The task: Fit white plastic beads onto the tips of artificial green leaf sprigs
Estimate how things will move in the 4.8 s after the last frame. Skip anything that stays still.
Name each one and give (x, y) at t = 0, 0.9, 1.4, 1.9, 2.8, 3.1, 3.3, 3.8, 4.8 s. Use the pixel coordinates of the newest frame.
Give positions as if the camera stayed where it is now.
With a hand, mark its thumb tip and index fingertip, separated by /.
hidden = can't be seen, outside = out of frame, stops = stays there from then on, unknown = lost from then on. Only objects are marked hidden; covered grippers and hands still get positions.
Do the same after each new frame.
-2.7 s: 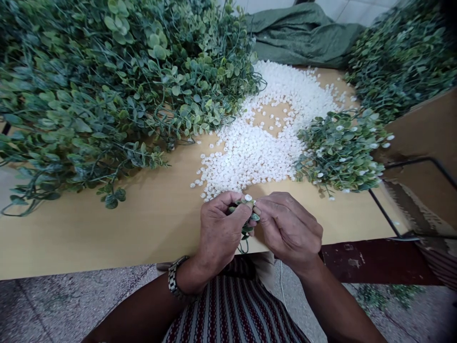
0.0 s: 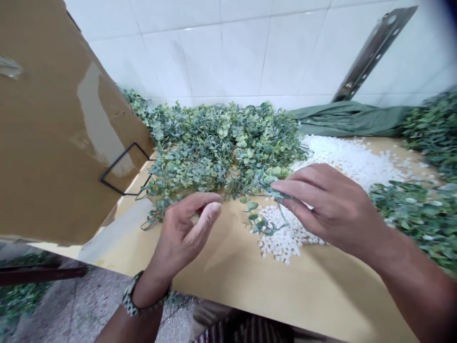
green leaf sprig: (268, 212) (284, 220) (309, 218) (292, 252) (307, 301) (304, 303) (302, 286) (287, 252) (288, 255)
green leaf sprig with looped stem: hidden (229, 213) (240, 231) stops
left hand: (218, 202)/(222, 201) (219, 204)/(217, 213) (249, 239)/(244, 226) (306, 267)/(308, 252) (344, 324)/(336, 310) (317, 308)/(318, 300) (330, 301)/(321, 309) (311, 259)/(296, 259) (310, 260)/(296, 261)
right hand: (283, 195)/(271, 192) (291, 207)/(296, 219) (330, 236)/(328, 240) (314, 324)/(286, 296) (320, 293)/(311, 292) (328, 305)/(314, 317) (323, 288)/(312, 280) (335, 245)/(323, 247) (330, 259)/(318, 258)

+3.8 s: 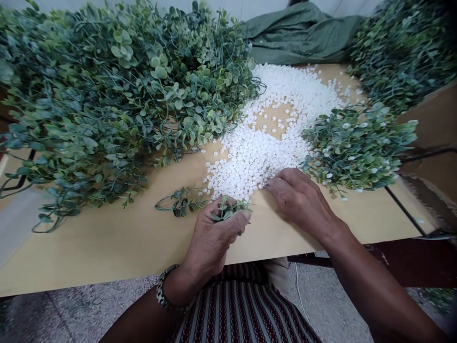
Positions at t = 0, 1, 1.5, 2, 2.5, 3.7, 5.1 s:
green leaf sprig: (228, 211) (229, 214) (237, 216) (236, 221) (236, 207) (244, 202) (255, 199)
white plastic bead: hidden hidden (259, 215) (264, 216) (264, 202) (269, 194) (280, 195)
left hand: (251, 212)/(238, 215) (250, 212)/(238, 216) (264, 218)/(251, 218) (261, 222)/(253, 224) (260, 211)/(259, 215) (263, 203)/(262, 210) (273, 205)/(274, 217)
right hand: (278, 187)/(270, 191) (274, 201)/(264, 203) (264, 220)/(261, 221) (264, 219)/(266, 221) (264, 205)/(266, 207) (270, 199)/(271, 199) (282, 200)/(280, 202)

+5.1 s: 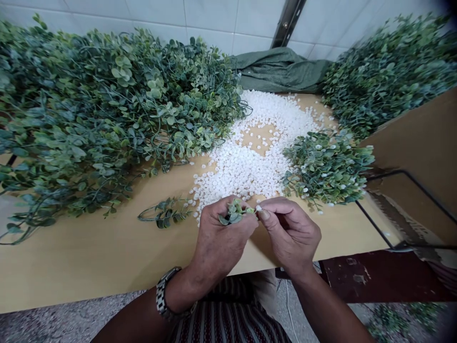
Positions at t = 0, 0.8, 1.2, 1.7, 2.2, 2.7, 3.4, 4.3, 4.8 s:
left hand: (251, 217)/(251, 229) (251, 217)/(253, 227) (251, 223)/(252, 235) (249, 221)/(252, 231) (250, 221)/(253, 229) (249, 221)/(254, 228) (255, 220)/(254, 220) (251, 217)/(247, 224) (258, 225)/(251, 221)
right hand: (261, 212)/(258, 214) (262, 215)/(258, 216) (258, 219)/(256, 220) (258, 221)/(255, 219) (258, 223)/(254, 218) (259, 225)/(253, 219) (263, 222)/(256, 217) (259, 223)/(248, 218) (267, 220)/(263, 213)

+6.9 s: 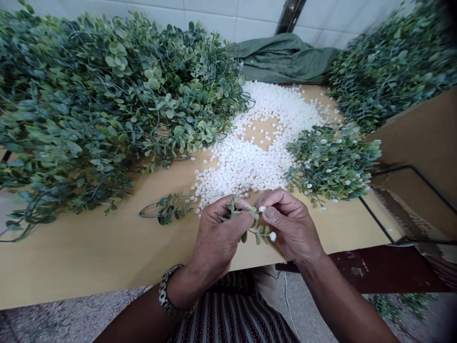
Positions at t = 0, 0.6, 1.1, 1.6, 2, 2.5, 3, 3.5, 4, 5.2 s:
green leaf sprig: (246, 219) (247, 218) (246, 218) (247, 218) (247, 218) (247, 219) (250, 219) (253, 231) (244, 230) (236, 226)
white plastic bead: (273, 236) (273, 233) (273, 239) (275, 242) (274, 242) (273, 242) (273, 246) hidden hidden (250, 256)
left hand: (255, 213)/(255, 220) (266, 201)/(266, 204) (253, 215)/(253, 223) (254, 214)/(254, 223) (255, 214)/(257, 223) (254, 213)/(254, 223) (256, 213)/(258, 223) (263, 229)/(253, 207) (248, 221)/(256, 227) (247, 217)/(253, 226)
right hand: (262, 210)/(264, 212) (260, 210)/(263, 213) (261, 212)/(263, 212) (264, 212)/(264, 212) (264, 212)/(263, 212) (263, 214)/(260, 212) (268, 220)/(260, 210) (252, 219)/(253, 223) (263, 209)/(263, 214) (254, 213)/(252, 214)

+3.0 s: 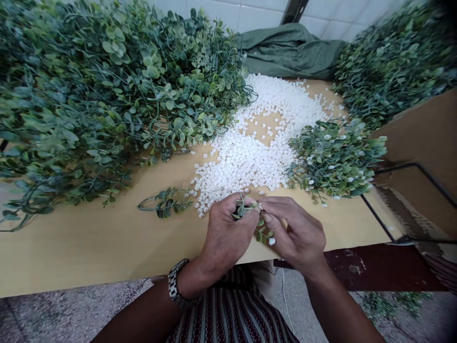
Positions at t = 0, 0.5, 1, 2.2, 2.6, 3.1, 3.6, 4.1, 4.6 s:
green leaf sprig: (249, 213) (253, 225) (243, 224) (236, 220) (235, 221) (233, 219) (234, 224) stops
white plastic bead: (272, 241) hidden hidden (249, 250) (249, 250) (247, 247) (246, 255) (250, 254) (252, 256)
left hand: (256, 208)/(257, 217) (263, 224)/(253, 201) (248, 215)/(255, 221) (247, 211)/(253, 220) (248, 212)/(255, 224) (238, 212)/(247, 223) (245, 217)/(254, 226) stops
right hand: (268, 215)/(260, 204) (251, 213)/(252, 217) (264, 203)/(263, 209) (254, 207)/(252, 208) (253, 209)/(253, 209) (251, 213)/(239, 207) (250, 208)/(254, 210) (253, 210)/(255, 213) (254, 213)/(253, 215)

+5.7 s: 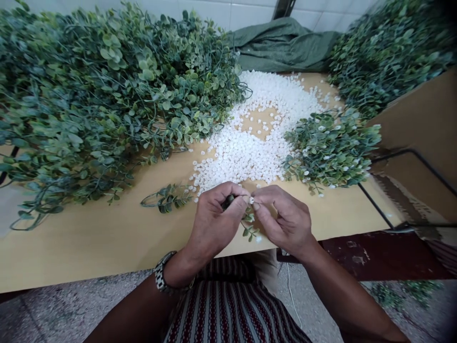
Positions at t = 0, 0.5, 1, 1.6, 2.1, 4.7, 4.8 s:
green leaf sprig: (243, 212) (244, 215) (247, 217) (288, 183) (332, 151) hidden hidden
left hand: (246, 199)/(252, 206) (246, 210)/(246, 207) (242, 206)/(251, 206) (265, 186)/(254, 168) (224, 215)/(231, 208) (162, 192)/(165, 196) (162, 190)/(161, 192)
right hand: (258, 204)/(252, 206) (256, 206)/(255, 204) (256, 212)/(246, 212) (334, 163)/(319, 166) (333, 153)/(332, 137) (299, 246)/(285, 241) (279, 221)/(267, 220)

